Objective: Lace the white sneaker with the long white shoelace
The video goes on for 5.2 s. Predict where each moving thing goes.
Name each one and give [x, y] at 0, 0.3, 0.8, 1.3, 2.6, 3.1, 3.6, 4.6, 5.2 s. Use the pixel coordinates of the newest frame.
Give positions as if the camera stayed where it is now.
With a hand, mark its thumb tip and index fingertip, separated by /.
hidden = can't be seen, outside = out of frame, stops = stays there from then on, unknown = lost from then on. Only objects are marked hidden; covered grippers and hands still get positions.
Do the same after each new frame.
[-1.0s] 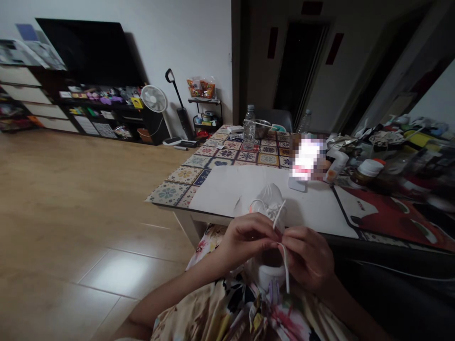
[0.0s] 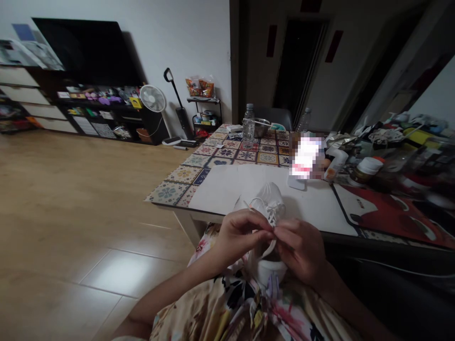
white shoelace: [273, 234] [275, 223] [270, 227] [271, 227] [274, 225] [273, 223] [273, 224] [271, 227] [274, 233]
left hand: [276, 237]/[268, 235] [248, 204]/[240, 204] [241, 207]/[245, 199] [251, 229]/[248, 232] [276, 229]/[270, 229] [275, 226]/[269, 226] [276, 227]/[271, 227] [267, 221]/[263, 219] [273, 241]/[272, 234]
right hand: [278, 242]/[271, 239] [307, 220]/[303, 225] [311, 229]/[313, 238] [296, 216]/[288, 234] [274, 231]/[275, 231] [275, 229]/[272, 224] [276, 228]/[271, 226] [273, 234]/[274, 228] [286, 237]/[282, 233]

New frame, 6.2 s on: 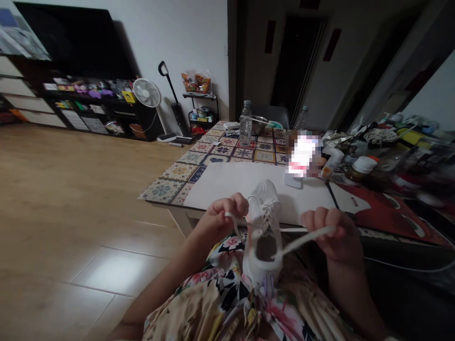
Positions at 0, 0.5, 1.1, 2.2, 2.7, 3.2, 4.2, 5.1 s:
white shoelace: [270, 229] [274, 229] [277, 241] [274, 222] [267, 217] [262, 213] stops
white sneaker: [263, 235] [263, 235] [266, 235] [287, 239] [284, 236] [279, 232] [279, 232] [267, 234]
left hand: [229, 217]/[227, 224] [257, 244]/[259, 240] [279, 254]/[271, 252] [276, 227]/[262, 227] unknown
right hand: [338, 233]/[332, 243] [305, 239]/[303, 240] [279, 245]/[282, 254] [278, 232]/[272, 234] unknown

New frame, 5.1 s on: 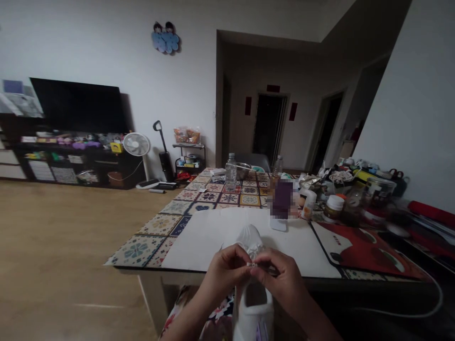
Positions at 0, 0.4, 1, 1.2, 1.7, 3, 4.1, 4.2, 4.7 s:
white shoelace: [252, 263] [256, 264] [256, 265] [256, 264] [256, 266] [254, 281] [252, 298] [252, 295] [259, 285]
white sneaker: [252, 282] [253, 289] [253, 288] [254, 287] [254, 286] [254, 290] stops
left hand: [258, 269]/[247, 268] [258, 274]/[247, 275] [259, 271]/[253, 271] [258, 268]/[251, 270] [258, 265]/[251, 269] [253, 287]/[255, 288] [255, 304]/[250, 310] [241, 293]/[238, 302] [246, 320]/[242, 324]
right hand: [250, 270]/[252, 270] [258, 259]/[259, 258] [257, 267]/[258, 276] [258, 267]/[259, 276] [262, 279]/[251, 280] [260, 287]/[248, 281] [263, 305]/[262, 309] [279, 311]/[275, 319] [304, 268]/[301, 269]

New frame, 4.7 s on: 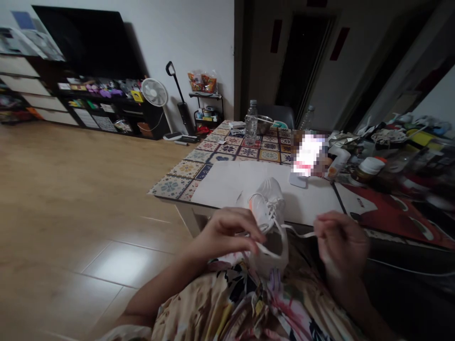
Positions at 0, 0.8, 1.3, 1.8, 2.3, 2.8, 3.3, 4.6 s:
white shoelace: [276, 227] [277, 235] [280, 238] [275, 227] [277, 226] [273, 222] [271, 222] [273, 216]
left hand: [263, 251]/[258, 252] [281, 252]/[280, 228] [284, 251]/[273, 248] [280, 244]/[279, 239] [266, 210]/[262, 216] [243, 203]/[243, 207] [253, 226]/[248, 226] [274, 223]/[267, 220]
right hand: [325, 221]/[320, 221] [282, 244]/[280, 245] [290, 243]/[291, 247] [278, 241]/[274, 243] [299, 235]/[297, 237] [314, 234]/[315, 238] [289, 227]/[290, 232] [275, 223]/[272, 223]

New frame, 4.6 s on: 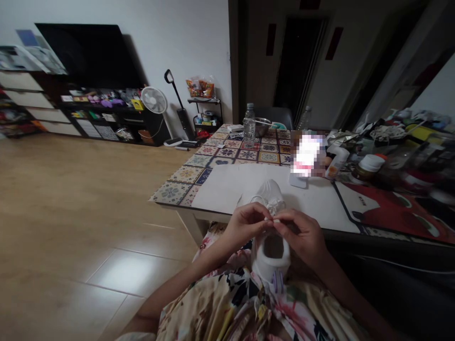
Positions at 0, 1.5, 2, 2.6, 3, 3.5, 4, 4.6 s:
white shoelace: [273, 219] [272, 223] [271, 222] [274, 231] [278, 238] [273, 232] [273, 227] [275, 236]
left hand: [274, 226]/[267, 223] [273, 216]/[266, 223] [270, 210]/[264, 217] [272, 233]/[266, 214] [271, 239]/[271, 232] [272, 245]/[269, 250] [205, 237]/[212, 240] [279, 242]/[276, 241]
right hand: [276, 225]/[273, 226] [279, 232]/[273, 237] [274, 249]/[271, 256] [279, 233]/[279, 237] [328, 326]/[324, 323] [283, 236]/[273, 238] [355, 226]/[344, 233] [279, 248]/[274, 247]

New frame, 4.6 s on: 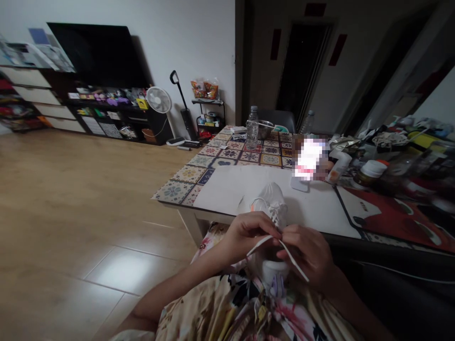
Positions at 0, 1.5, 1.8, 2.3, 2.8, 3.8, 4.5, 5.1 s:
white shoelace: [277, 238] [275, 227] [274, 226] stops
left hand: [281, 244]/[278, 243] [243, 199]/[238, 204] [260, 224]/[258, 228] [253, 231]/[249, 231] [272, 225]/[267, 227] [277, 231]/[268, 226] [275, 231]/[268, 231] [278, 229]/[272, 224]
right hand: [281, 250]/[276, 249] [327, 226]/[327, 232] [286, 228]/[295, 240] [300, 238]/[299, 242] [282, 222]/[279, 226] [274, 225]/[277, 228] [278, 219]/[278, 221] [280, 227]/[273, 226]

